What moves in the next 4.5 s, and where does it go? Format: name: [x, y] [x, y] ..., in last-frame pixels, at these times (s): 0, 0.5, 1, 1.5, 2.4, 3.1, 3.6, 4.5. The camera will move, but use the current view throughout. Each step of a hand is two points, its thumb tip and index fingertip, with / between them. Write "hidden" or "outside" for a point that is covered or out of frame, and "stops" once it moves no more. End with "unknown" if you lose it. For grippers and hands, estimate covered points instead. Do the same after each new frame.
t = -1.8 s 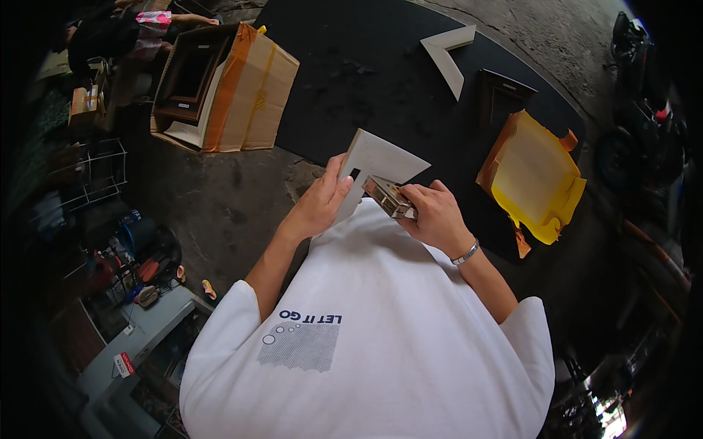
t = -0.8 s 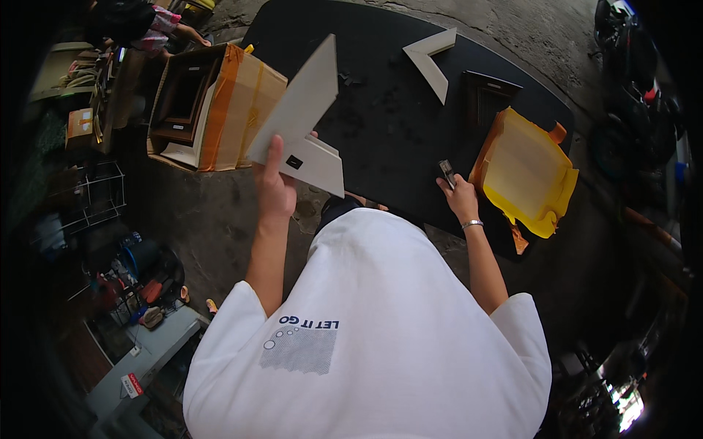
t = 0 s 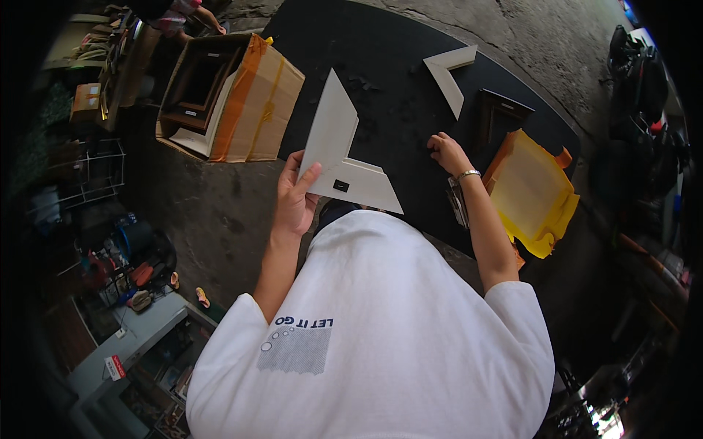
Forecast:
white frame corner sample: [330, 159] [354, 153] [363, 152] [366, 159] [376, 166] [382, 164] [366, 148] [216, 142]
metal staple gun: [456, 202] [456, 202] [456, 202] [456, 202] [408, 192] [414, 188] [464, 184] [452, 193]
small black tab: [341, 185] [350, 185] [364, 187] [365, 191] [362, 194] [369, 191] [358, 171] hidden
small black tab: hidden hidden [378, 147] [373, 145] [389, 163] [397, 162] [377, 138] hidden
left hand: [315, 164]/[312, 153] [343, 148]/[342, 142] [371, 149]/[361, 141] [366, 150]/[356, 149] [383, 166]/[375, 157] [392, 167]/[385, 159] [370, 151]/[366, 131] [222, 172]/[216, 150]
right hand: [433, 155]/[431, 146] [420, 129]/[419, 123] [384, 143]/[386, 139] [462, 175]/[481, 174] [406, 206]/[415, 197] [414, 202]/[425, 195] [455, 190]/[461, 191] [287, 146]/[254, 108]

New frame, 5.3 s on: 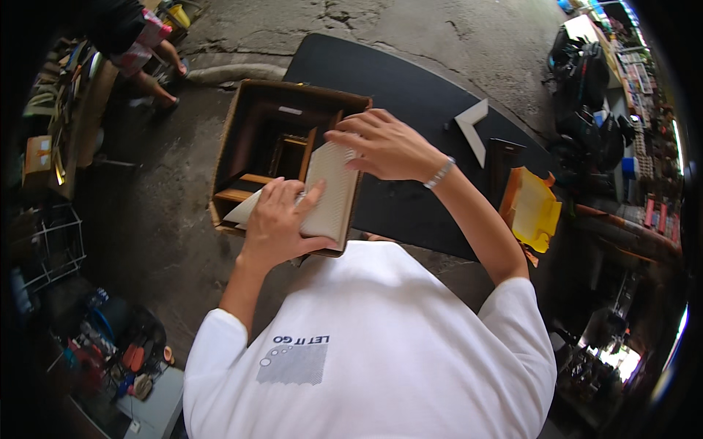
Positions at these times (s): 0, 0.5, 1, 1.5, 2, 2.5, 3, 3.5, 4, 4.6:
dark brown frame corner sample: [501, 156] [501, 156] [495, 152] [500, 187] [403, 217] [388, 231] [388, 219] [386, 227] [407, 198] [450, 188]
left hand: [330, 242]/[323, 182] [340, 248]/[321, 183] [395, 244]/[370, 205] [479, 215]/[483, 181] [404, 228]/[388, 222] [388, 242]/[376, 237] [388, 228]/[378, 225] [384, 236]/[374, 233] [404, 214]/[400, 206] [443, 210]/[433, 189]
right hand: [349, 167]/[332, 135] [467, 190]/[469, 181] [482, 165]/[495, 161] [498, 215]/[494, 191] [439, 169]/[440, 168] [405, 148]/[404, 143] [429, 169]/[427, 166] [390, 141]/[386, 138] [432, 196]/[430, 191] [447, 222]/[451, 206]

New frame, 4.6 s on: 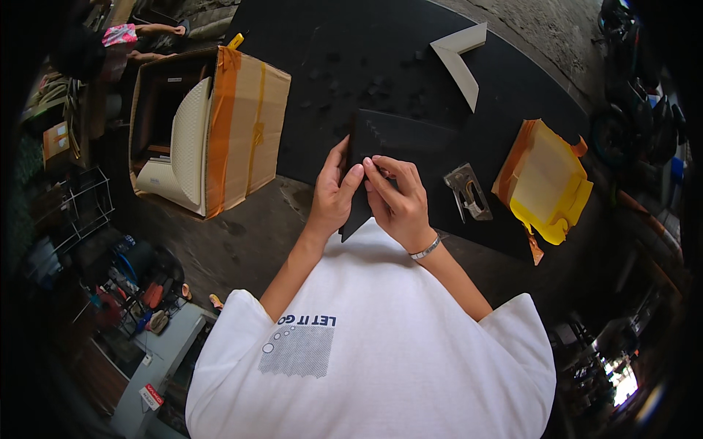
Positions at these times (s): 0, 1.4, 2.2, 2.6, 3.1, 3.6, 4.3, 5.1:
metal staple gun: [467, 193] [437, 210] [446, 186] [474, 178] [470, 179] stops
dark brown frame corner sample: [370, 136] [356, 161] [367, 156] [289, 144] [283, 165] [302, 170] [346, 160] [342, 170]
small black tab: hidden hidden hidden [308, 174] [304, 179] [325, 187] [339, 188] [356, 191]
left hand: [360, 166]/[357, 136] [355, 177]/[354, 149] [362, 182]/[361, 151] [293, 154]/[303, 137] [271, 170]/[274, 157] [303, 176]/[299, 160] [354, 160]/[352, 149] [333, 152]/[337, 153]
right hand: [371, 183]/[367, 162] [435, 221]/[444, 213] [425, 199]/[435, 191] [463, 183]/[473, 189] [393, 94]/[396, 88] [398, 91]/[396, 84] [365, 178]/[363, 154] [468, 192]/[478, 199]

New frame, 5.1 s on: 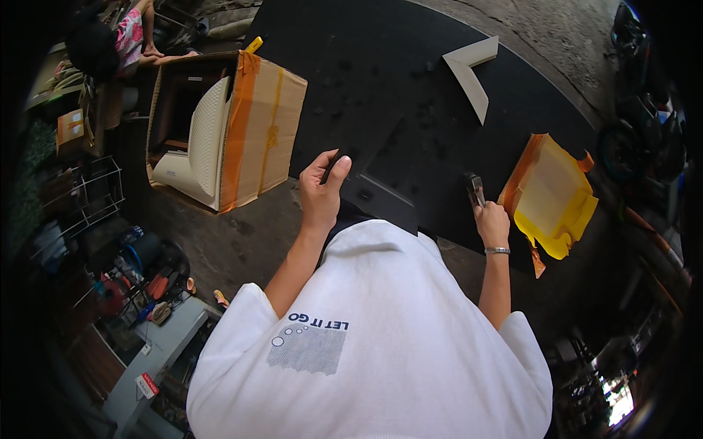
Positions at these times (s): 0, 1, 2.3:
metal staple gun: [477, 193] [407, 193] [439, 205]
dark brown frame corner sample: [353, 175] [368, 174] [256, 232]
left hand: [345, 157]/[348, 158] [377, 173]/[370, 162] [245, 262]/[248, 244]
right hand: [475, 204]/[484, 211] [414, 211]/[421, 195] [425, 139]/[431, 101]

